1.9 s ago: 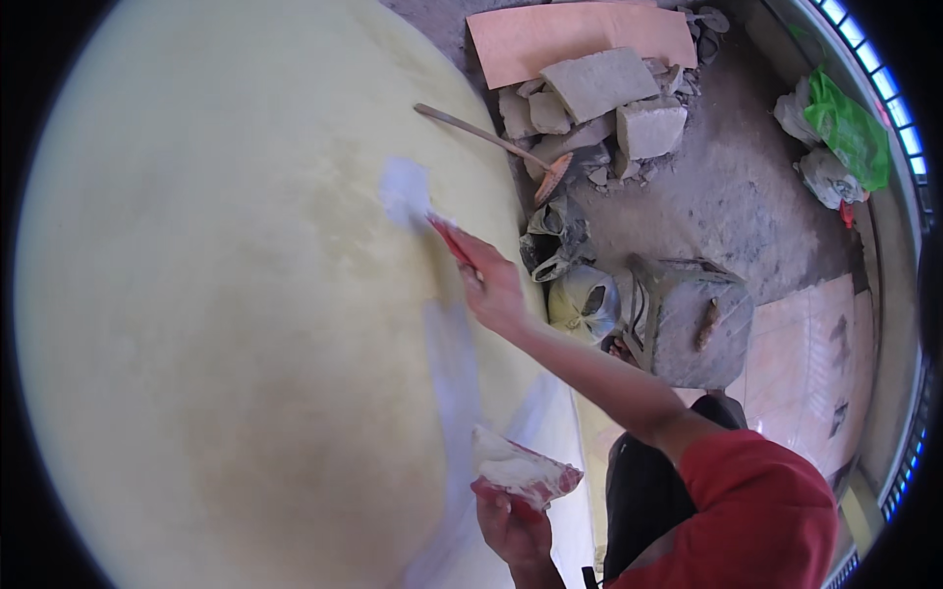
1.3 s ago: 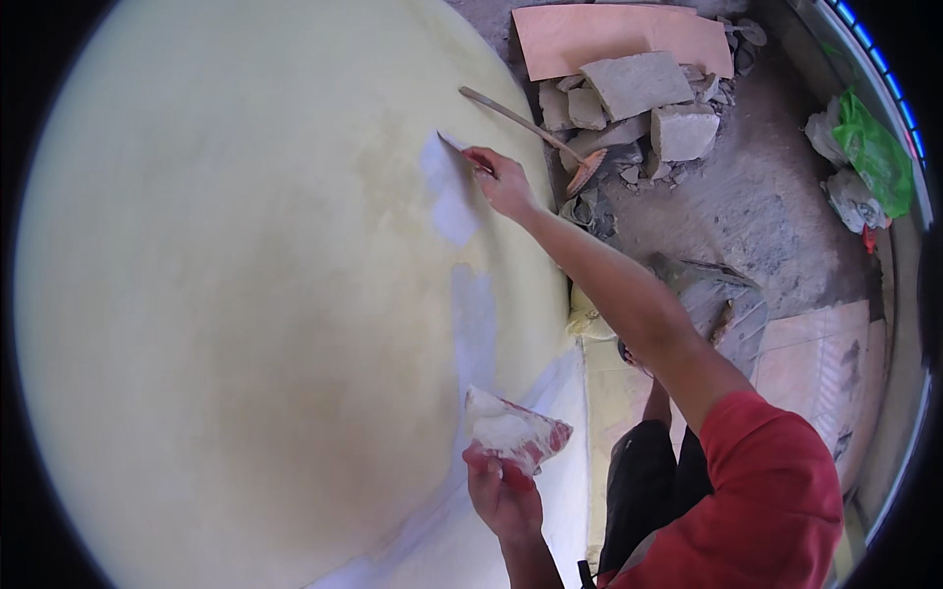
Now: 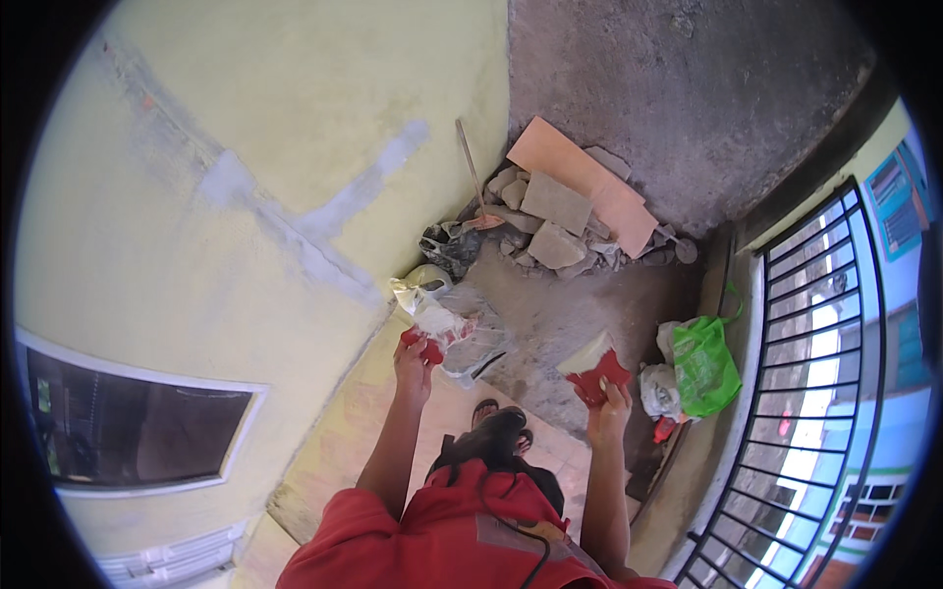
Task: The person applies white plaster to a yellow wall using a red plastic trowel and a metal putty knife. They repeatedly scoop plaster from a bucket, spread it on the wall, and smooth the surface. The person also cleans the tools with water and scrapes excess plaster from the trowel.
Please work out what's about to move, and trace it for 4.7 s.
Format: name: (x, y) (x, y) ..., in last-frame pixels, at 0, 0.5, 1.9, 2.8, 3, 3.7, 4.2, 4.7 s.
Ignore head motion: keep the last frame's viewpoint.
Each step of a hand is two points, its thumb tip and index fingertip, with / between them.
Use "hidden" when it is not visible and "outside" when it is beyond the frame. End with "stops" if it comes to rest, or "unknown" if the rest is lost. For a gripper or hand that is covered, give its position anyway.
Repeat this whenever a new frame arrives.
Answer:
red plastic scraper with white edge: (595, 370) (598, 259) (575, 149) (474, 181) (462, 173) (474, 115) (483, 115) (431, 138)
plaster-covered red scraper: (432, 328) (522, 268) (534, 194) (470, 233) (467, 216) (470, 222) (459, 247) (463, 272)
left hand: (423, 340)/(418, 328) (508, 277)/(505, 267) (533, 200)/(524, 196) (468, 238)/(459, 243) (462, 216)/(453, 223) (464, 226)/(455, 229) (456, 248)/(445, 255) (462, 278)/(451, 282)
right hand: (605, 379)/(606, 366) (606, 266)/(599, 259) (577, 142)/(568, 147) (483, 177)/(474, 178) (472, 169)/(464, 169) (473, 127)/(477, 118) (476, 125)/(477, 121) (426, 151)/(431, 133)

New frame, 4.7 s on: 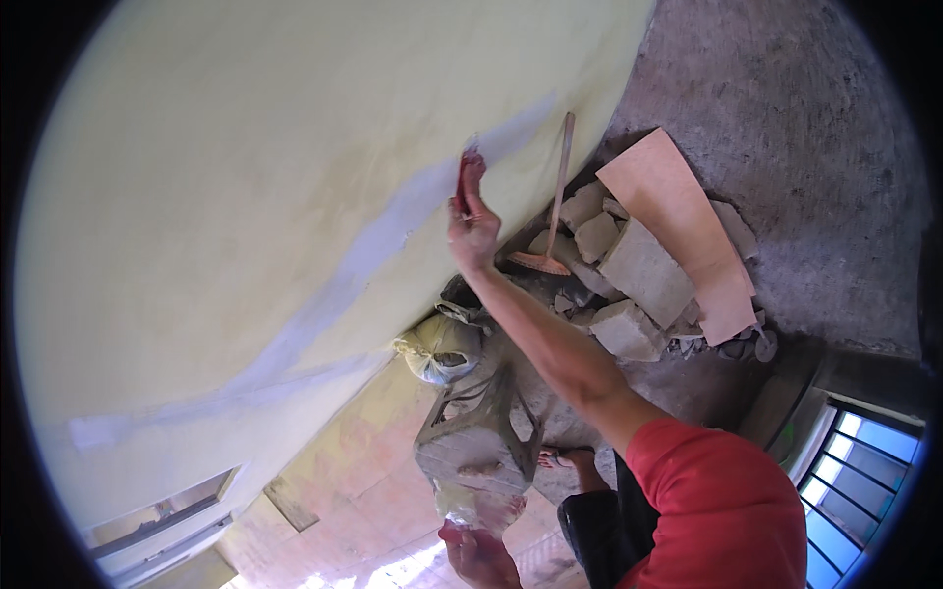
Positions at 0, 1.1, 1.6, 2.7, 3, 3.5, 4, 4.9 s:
red plastic scraper with white edge: (467, 174) (350, 309) (512, 250) (539, 175) (510, 134) outside hidden (527, 89)
plaster-covered red scraper: (476, 512) (480, 576) (461, 585) (428, 553) (424, 560) (414, 553) (397, 530) (415, 559)
left hand: (470, 537)/(454, 527) outside/(465, 587) outside (435, 586)/(407, 559) outside/(403, 572) outside/(400, 565) (408, 581)/(372, 539) outside/(409, 581)
right hand: (453, 200)/(469, 163) (355, 336)/(351, 306) (514, 263)/(510, 240) (554, 163)/(550, 159) (520, 116)/(517, 119) outside unknown

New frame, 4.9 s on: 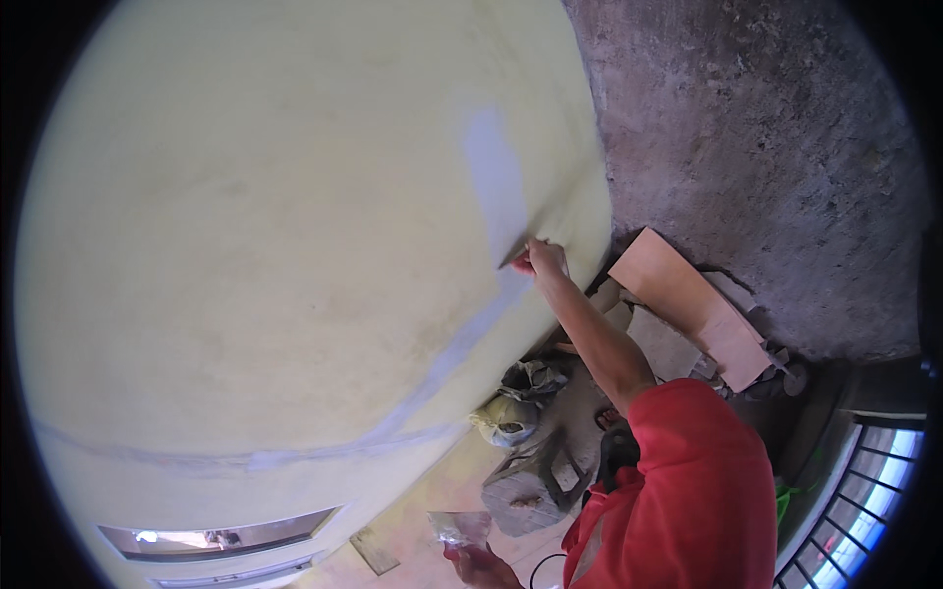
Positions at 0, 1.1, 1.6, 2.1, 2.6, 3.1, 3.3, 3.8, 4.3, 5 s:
red plastic scraper with white edge: (519, 255) (463, 169) (489, 172) (502, 393) (468, 506) (518, 507) (547, 480) (618, 184) (546, 72) (538, 42)
plaster-covered red scraper: (460, 532) (464, 503) (464, 490) (465, 499) (460, 509) (472, 504) (475, 499) (463, 494) (456, 485) (454, 482)
left hand: (468, 553)/(454, 547) (466, 524)/(453, 512) (459, 517)/(449, 501) (460, 520)/(450, 507) (455, 523)/(455, 508) (465, 517)/(464, 505) (457, 518)/(455, 501) (452, 521)/(448, 501) (452, 509)/(445, 503) (451, 496)/(445, 491)
right hand: (523, 239)/(521, 247) (474, 182)/(467, 153) (482, 209)/(474, 177) (508, 381)/(502, 377) (488, 500)/(466, 508) (521, 503)/(520, 499) (558, 471)/(542, 454) (626, 185)/(618, 171) (547, 88)/(549, 63) (549, 10)/(548, 25)

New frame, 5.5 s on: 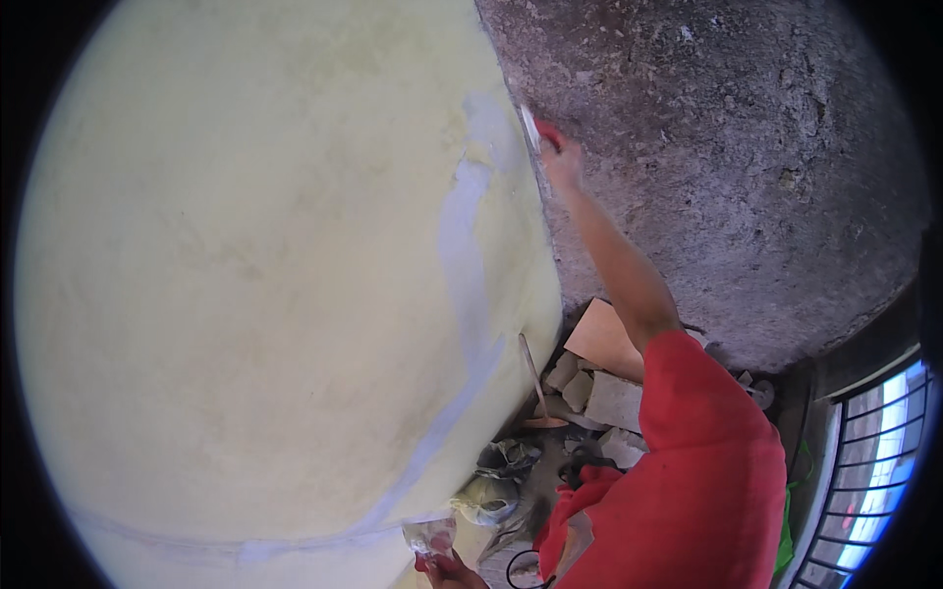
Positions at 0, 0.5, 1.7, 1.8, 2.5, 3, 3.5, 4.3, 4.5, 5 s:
red plastic scraper with white edge: (539, 131) (504, 135) (495, 240) (480, 325) (525, 390) (483, 451) (439, 566) outside outside outside
plaster-covered red scraper: (429, 540) (427, 546) (439, 573) (438, 577) (445, 587) (419, 543) (451, 578) outside stops
left hand: (428, 562)/(426, 561) (428, 568)/(424, 565) outside/(431, 587) outside outside (414, 562)/(412, 551) outside/(442, 585) outside outside outside
right hand: (533, 148)/(530, 132) (509, 157)/(496, 127) (501, 254)/(486, 237) (487, 336)/(475, 322) (525, 386)/(521, 377) (487, 448)/(482, 441) (447, 564)/(436, 562) outside outside outside

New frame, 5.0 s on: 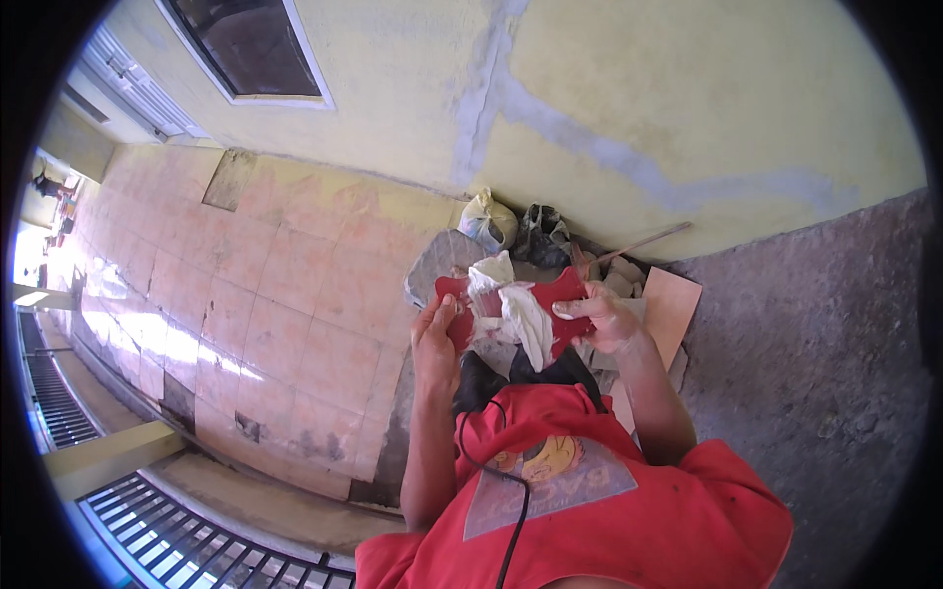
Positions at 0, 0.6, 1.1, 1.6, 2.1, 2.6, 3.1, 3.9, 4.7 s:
red plastic scraper with white edge: (548, 317) (566, 288) (566, 285) (576, 246) (605, 179) (590, 90) outside hidden hidden
plaster-covered red scraper: (477, 299) (479, 268) (519, 246) (534, 205) (545, 154) (540, 50) outside hidden hidden
left hand: (446, 297)/(461, 293) (458, 278)/(470, 266) (502, 254)/(518, 251) (507, 209)/(520, 204) (520, 167)/(531, 158) (518, 66)/(524, 61) outside unknown
right hand: (559, 305)/(551, 300) (573, 279)/(570, 275) (573, 277)/(567, 275) (586, 236)/(578, 238) (615, 169)/(608, 169) (596, 84)/(596, 85) outside unknown

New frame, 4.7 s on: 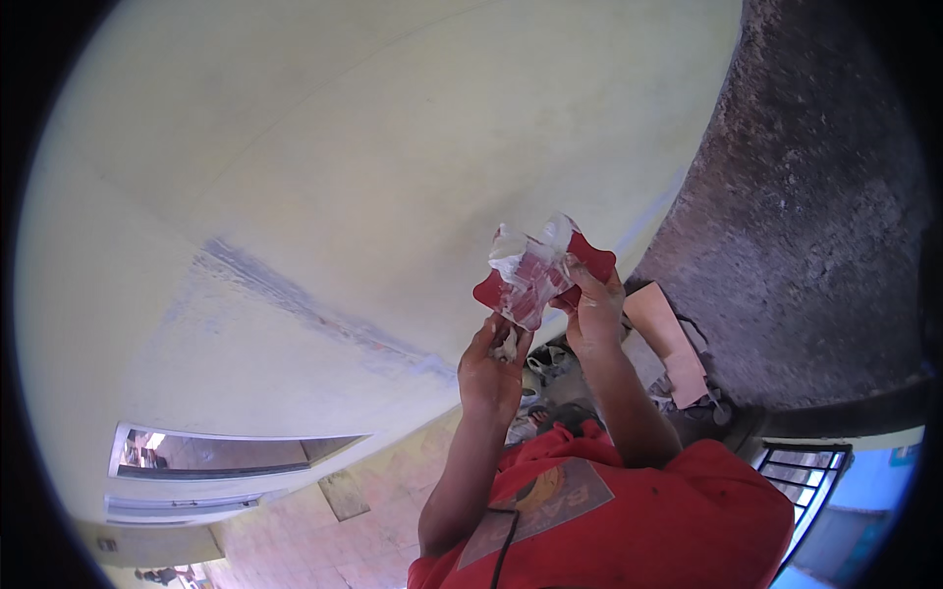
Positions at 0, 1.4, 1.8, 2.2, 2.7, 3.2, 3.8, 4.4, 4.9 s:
red plastic scraper with white edge: (581, 259) (583, 280) (546, 316) (533, 323) (543, 281) (562, 18) (517, 7) (434, 63) outside
plaster-covered red scraper: (520, 275) (467, 281) (497, 271) (494, 283) (485, 268) (458, 258) (391, 354) (381, 366) (383, 379)
left hand: (480, 324)/(498, 310) (454, 316)/(458, 297) (485, 307)/(484, 284) (484, 308)/(492, 296) (461, 282)/(481, 278) (411, 298)/(425, 280) (365, 400)/(375, 378) (365, 415)/(369, 392) (372, 425)/(371, 405)
right hand: (574, 258)/(580, 250) (600, 274)/(593, 264) (557, 305)/(553, 295) (542, 305)/(532, 298) (558, 258)/(544, 248) (525, 81)/(537, 31) (508, 26)/outside (426, 115)/(427, 56) (548, 11)/outside

